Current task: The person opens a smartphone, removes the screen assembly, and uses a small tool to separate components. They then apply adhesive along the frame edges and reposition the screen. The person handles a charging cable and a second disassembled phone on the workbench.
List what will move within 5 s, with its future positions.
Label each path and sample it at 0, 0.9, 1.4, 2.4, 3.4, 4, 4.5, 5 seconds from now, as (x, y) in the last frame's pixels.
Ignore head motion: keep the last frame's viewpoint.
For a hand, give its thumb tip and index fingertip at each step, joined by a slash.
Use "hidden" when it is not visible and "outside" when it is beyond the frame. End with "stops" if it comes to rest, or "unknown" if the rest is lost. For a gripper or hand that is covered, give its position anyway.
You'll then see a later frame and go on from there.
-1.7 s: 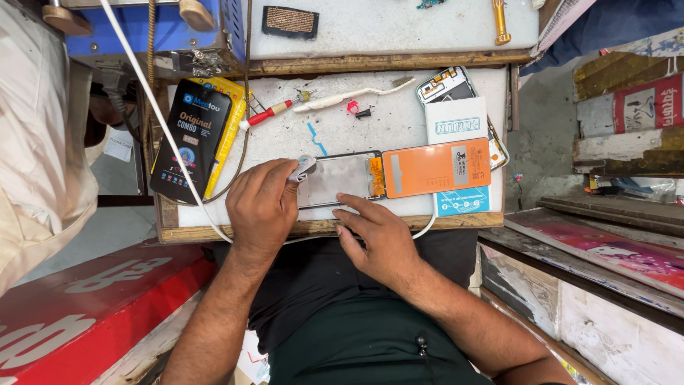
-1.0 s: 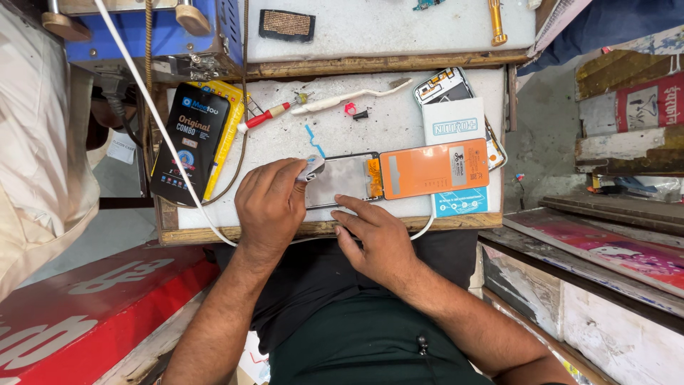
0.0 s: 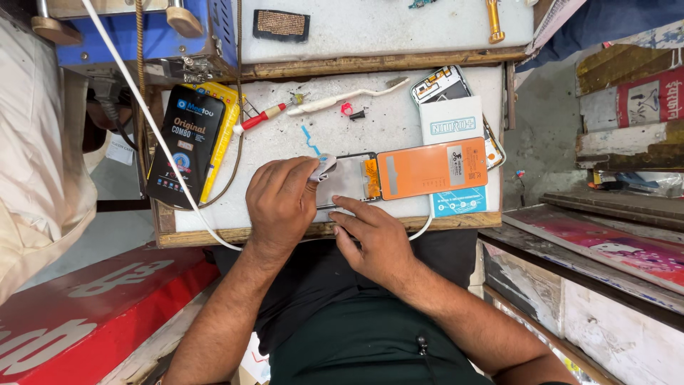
small glue tube with black shoulder: (323, 168) (345, 166) (360, 162) (236, 183) (255, 209) (255, 212) (262, 217) (270, 215)
left hand: (310, 174)/(312, 161) (333, 169)/(336, 157) (349, 167)/(351, 154) (237, 185)/(225, 174) (256, 208)/(245, 204) (257, 211)/(246, 206) (263, 215)/(253, 210) (271, 214)/(260, 205)
right hand: (337, 231)/(333, 216) (340, 231)/(337, 222) (344, 233)/(340, 226) (359, 253)/(349, 247) (341, 229)/(349, 238) (349, 229)/(350, 238) (344, 223)/(347, 238) (340, 224)/(346, 240)

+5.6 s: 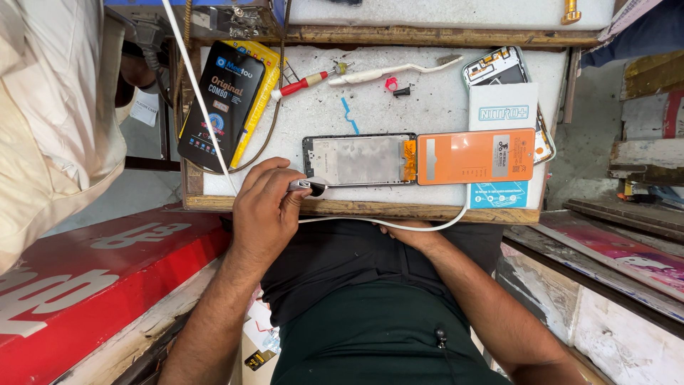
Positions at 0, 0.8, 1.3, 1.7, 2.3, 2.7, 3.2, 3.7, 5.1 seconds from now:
small glue tube with black shoulder: (308, 186) (321, 186) (332, 185) (341, 186) (352, 184) (361, 184) (370, 184) (377, 183) (384, 183)
left hand: (309, 185)/(300, 177) (320, 184)/(313, 175) (333, 185)/(327, 175) (341, 185)/(335, 176) (352, 186)/(347, 173) (359, 186)/(355, 173) (370, 187)/(365, 174) (375, 186)/(372, 172) (381, 187)/(379, 172)
right hand: (363, 205)/(363, 221) (364, 209)/(371, 224) (364, 210)/(371, 225) (364, 209)/(370, 221) (363, 207)/(369, 220) (361, 207)/(365, 213) (362, 201)/(364, 200) stops

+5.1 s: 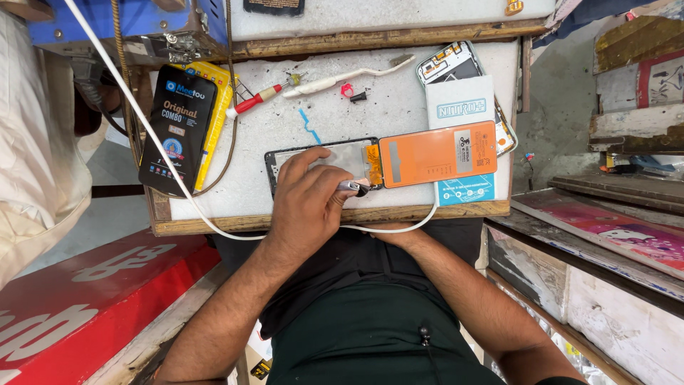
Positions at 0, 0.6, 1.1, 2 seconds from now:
small glue tube with black shoulder: (354, 187) (333, 191) (301, 195) (258, 200)
left hand: (351, 191)/(348, 176) (334, 193)/(327, 181) (304, 195)/(294, 185) (261, 200)/(250, 193)
right hand: (338, 203)/(340, 199) (337, 219)/(336, 209) (395, 257)/(380, 236) (360, 267)/(353, 249)

